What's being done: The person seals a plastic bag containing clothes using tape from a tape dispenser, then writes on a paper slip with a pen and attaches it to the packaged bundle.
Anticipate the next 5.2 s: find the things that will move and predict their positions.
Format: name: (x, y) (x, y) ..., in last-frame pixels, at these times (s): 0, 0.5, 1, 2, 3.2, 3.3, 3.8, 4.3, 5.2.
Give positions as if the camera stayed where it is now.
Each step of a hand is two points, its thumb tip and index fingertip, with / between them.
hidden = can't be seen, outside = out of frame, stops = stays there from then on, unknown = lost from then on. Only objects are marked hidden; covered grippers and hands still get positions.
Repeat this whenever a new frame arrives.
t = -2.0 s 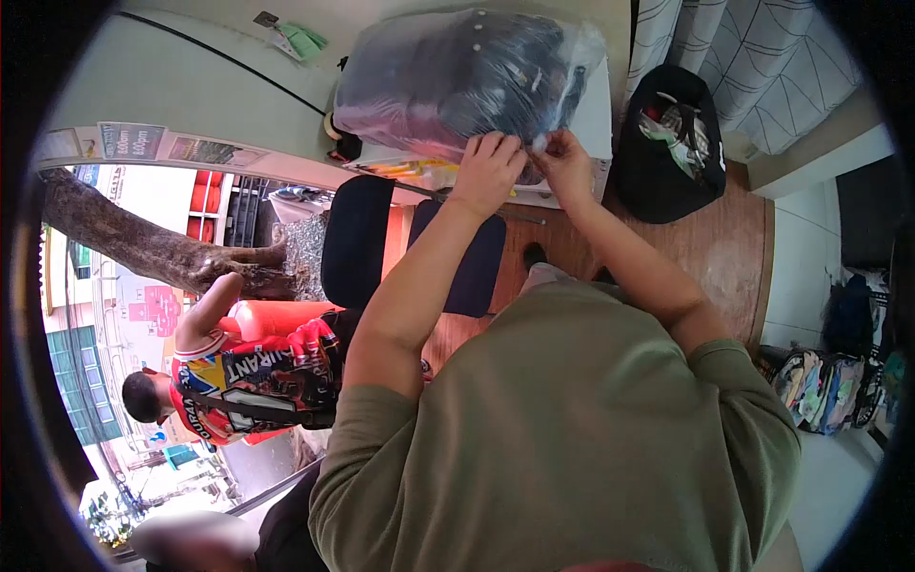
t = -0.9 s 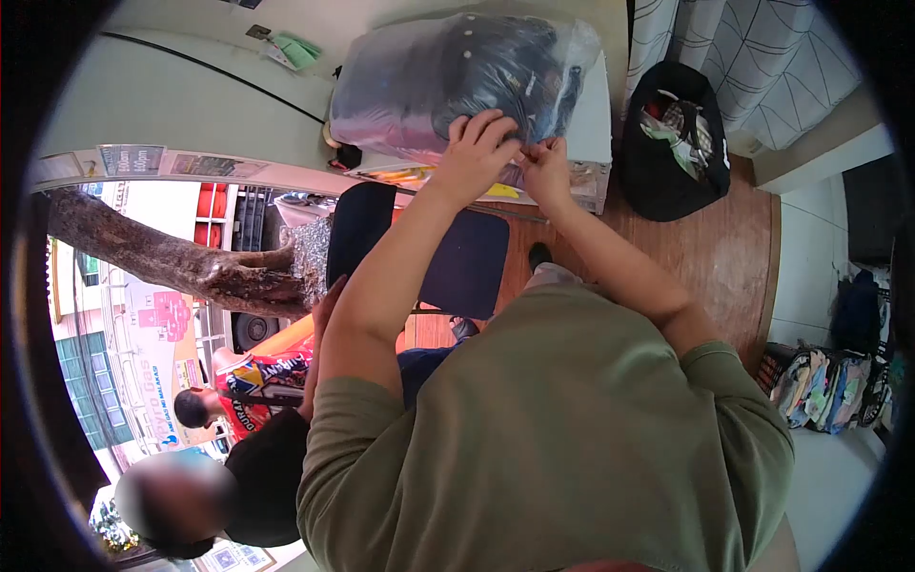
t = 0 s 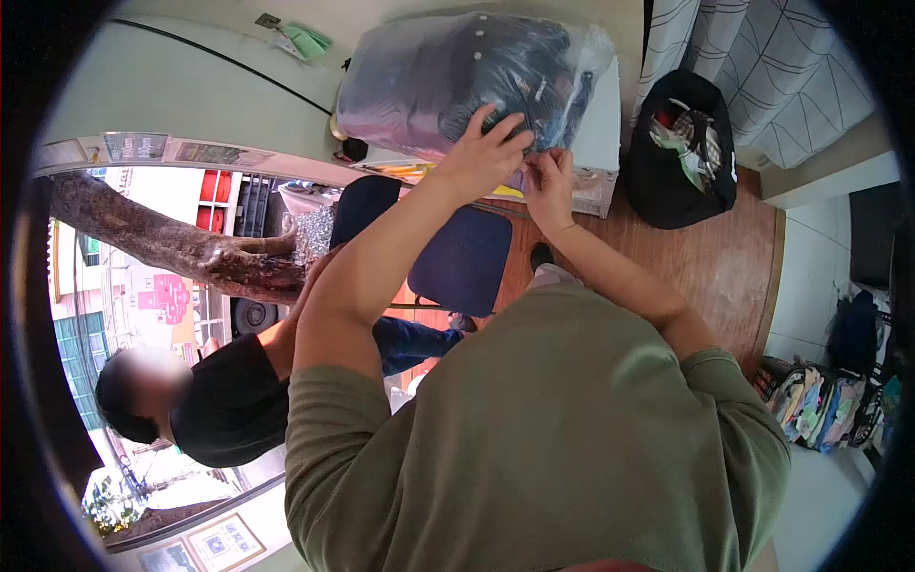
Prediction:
clear plastic bag of folded clothes: (472, 86) (467, 82) (442, 86) (428, 91) (462, 86) (461, 86) (461, 88) (463, 86) (448, 92)
left hand: (508, 164)/(510, 157) (522, 135)/(536, 101) (508, 109)/(516, 71) (525, 106)/(527, 60) (518, 132)/(530, 76) (516, 131)/(529, 74) (519, 125)/(531, 73) (524, 125)/(536, 73) (420, 141)/(421, 103)
right hand: (524, 168)/(526, 160) (537, 153)/(544, 145) (431, 235)/(427, 224) (330, 148)/(333, 152) (546, 171)/(551, 161) (534, 170)/(542, 160) (535, 143)/(554, 133) (547, 123)/(572, 112) (434, 184)/(422, 164)

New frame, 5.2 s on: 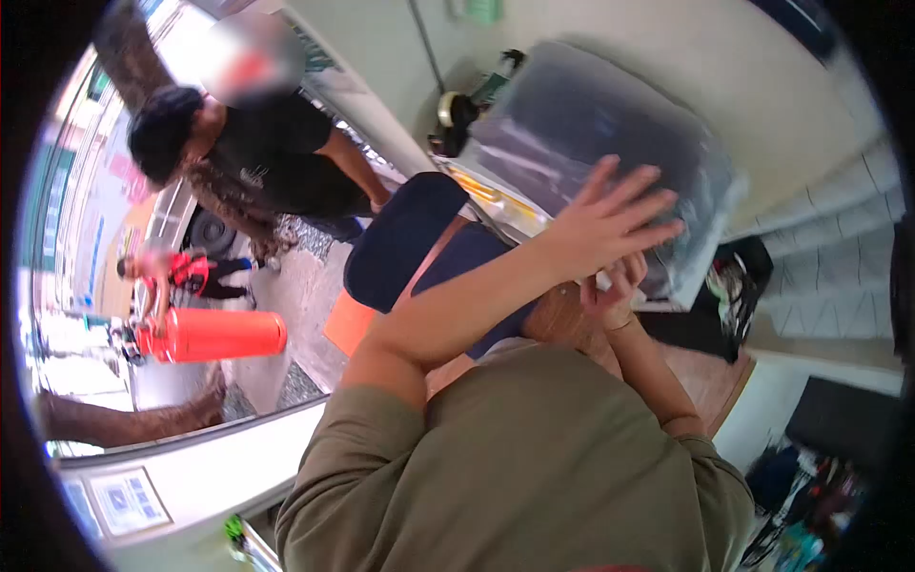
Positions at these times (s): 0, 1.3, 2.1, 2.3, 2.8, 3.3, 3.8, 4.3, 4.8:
clear plastic bag of folded clothes: (600, 154) (600, 154) (621, 169) (624, 169) (628, 167) (631, 167) (609, 165) (604, 168) (564, 211)
left hand: (630, 240)/(671, 219) (401, 334)/(397, 323) (654, 276)/(707, 249) (665, 296)/(705, 248) (667, 266)/(693, 236) (659, 271)/(686, 228) (537, 223)/(516, 225) (597, 277)/(635, 282) (465, 315)/(501, 280)
right hand: (587, 269)/(612, 259) (460, 185)/(465, 182) (679, 296)/(686, 290) (677, 282)/(684, 273) (683, 268)/(699, 259) (697, 247)/(718, 246) (746, 211)/(740, 211) (711, 176)/(714, 162) (660, 275)/(658, 265)

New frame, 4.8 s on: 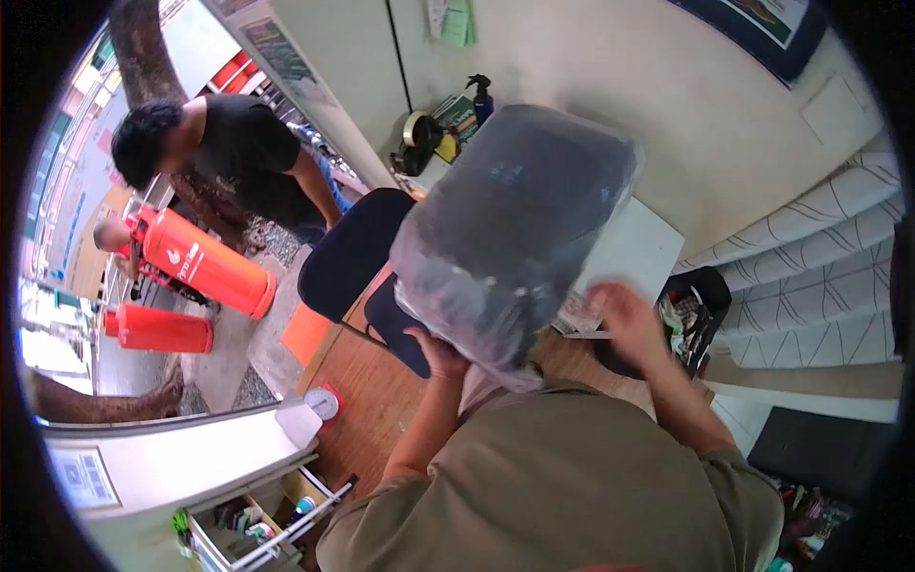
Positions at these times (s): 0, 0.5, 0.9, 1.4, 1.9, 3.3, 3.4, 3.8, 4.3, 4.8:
clear plastic bag of folded clothes: (512, 236) (529, 211) (594, 210) (615, 211) (607, 211) (593, 191) (587, 189) (575, 191) stops
left hand: (404, 330)/(443, 299) (386, 187)/(423, 191) (477, 117)/(490, 142) (674, 317)/(686, 306) (680, 322)/(683, 322) (671, 317)/(671, 311) (664, 317)/(666, 310) (605, 336)/(629, 336) (334, 357)/(338, 347) (356, 393)/(360, 389)
right hand: (593, 302)/(595, 293) (672, 235)/(644, 230) (710, 328)/(694, 307) (654, 320)/(662, 324) (665, 321)/(675, 321) (654, 307)/(662, 308) (648, 304)/(656, 303) (584, 319)/(603, 296) (407, 146)/(414, 154) (404, 148)/(406, 147)

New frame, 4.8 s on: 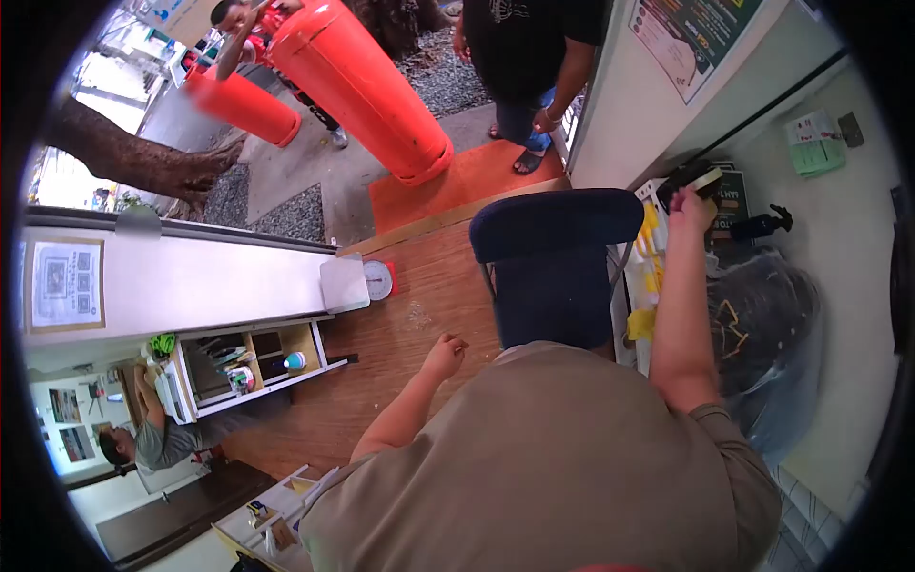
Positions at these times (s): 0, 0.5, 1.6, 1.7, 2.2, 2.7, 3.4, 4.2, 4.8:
left hand: (461, 352)/(465, 348) (542, 311)/(552, 304) (717, 486)/(717, 482) (716, 482)/(717, 479) (739, 464)/(745, 474) (509, 348)/(511, 342) (465, 344)/(464, 336) (741, 486)/(750, 496) (727, 484)/(728, 485)
right hand: (683, 183)/(685, 185) (686, 277)/(689, 275) (718, 467)/(705, 467) (717, 461)/(706, 458) (713, 460)/(698, 454) (677, 251)/(680, 241) (686, 187)/(682, 192) (721, 494)/(718, 488) (722, 470)/(714, 469)

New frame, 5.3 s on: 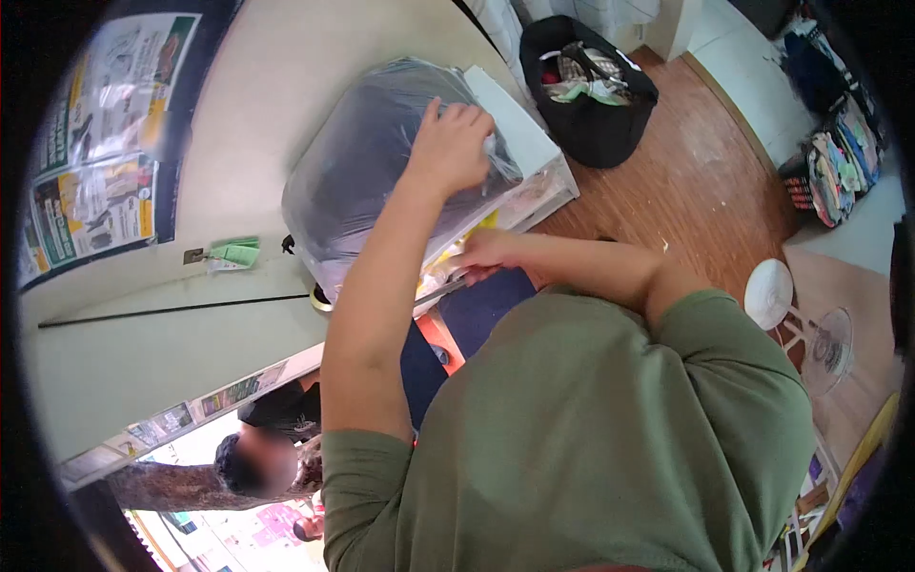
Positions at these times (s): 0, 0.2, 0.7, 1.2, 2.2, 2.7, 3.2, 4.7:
clear plastic bag of folded clothes: (383, 169) (386, 177) (396, 180) (393, 182) (460, 210) (526, 365) (550, 355) (438, 376)
left hand: (484, 149)/(486, 131) (477, 155)/(472, 120) (421, 320)/(419, 316) (341, 277)/(348, 261) (436, 340)/(444, 303) (570, 483)/(557, 453) (608, 402)/(587, 381) (417, 342)/(407, 343)
right hand: (453, 264)/(471, 269) (517, 154)/(527, 166) (521, 108)/(526, 120) (438, 72)/(441, 85) (430, 59)/(438, 86) unknown

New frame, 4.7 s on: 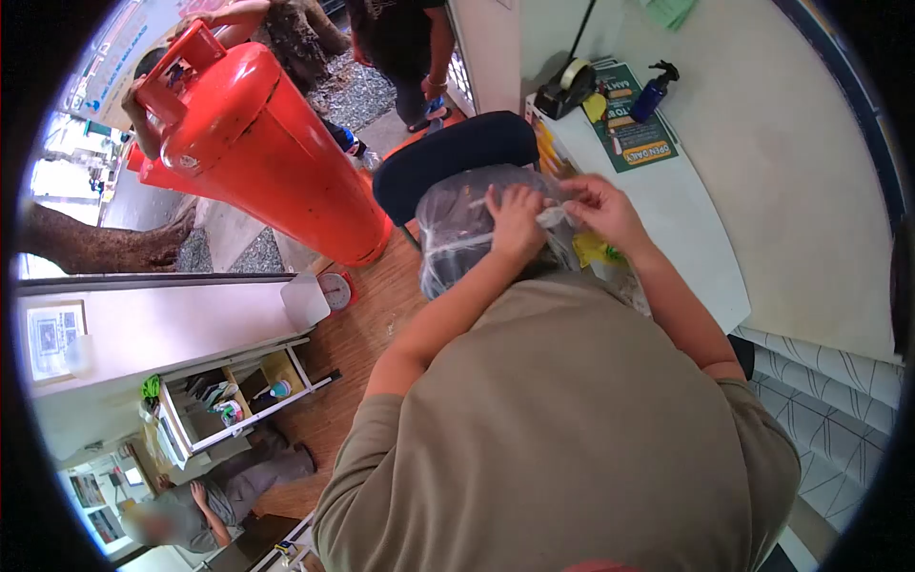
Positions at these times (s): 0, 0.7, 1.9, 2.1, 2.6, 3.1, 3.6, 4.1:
clear plastic bag of folded clothes: (486, 226) (468, 221) stops
left hand: (545, 218)/(542, 202) (552, 202)/(534, 163) (533, 201)/(530, 196) (540, 208)/(536, 202) (536, 203)/(534, 198) (541, 209)/(527, 211) (516, 182)/(513, 178) (541, 214)/(529, 218)
right hand: (564, 213)/(565, 186) (531, 186)/(539, 182) (559, 193)/(539, 183) (564, 193)/(544, 188) (569, 201)/(550, 192) (537, 207)/(534, 212) (547, 193)/(538, 192) (531, 202)/(533, 210)

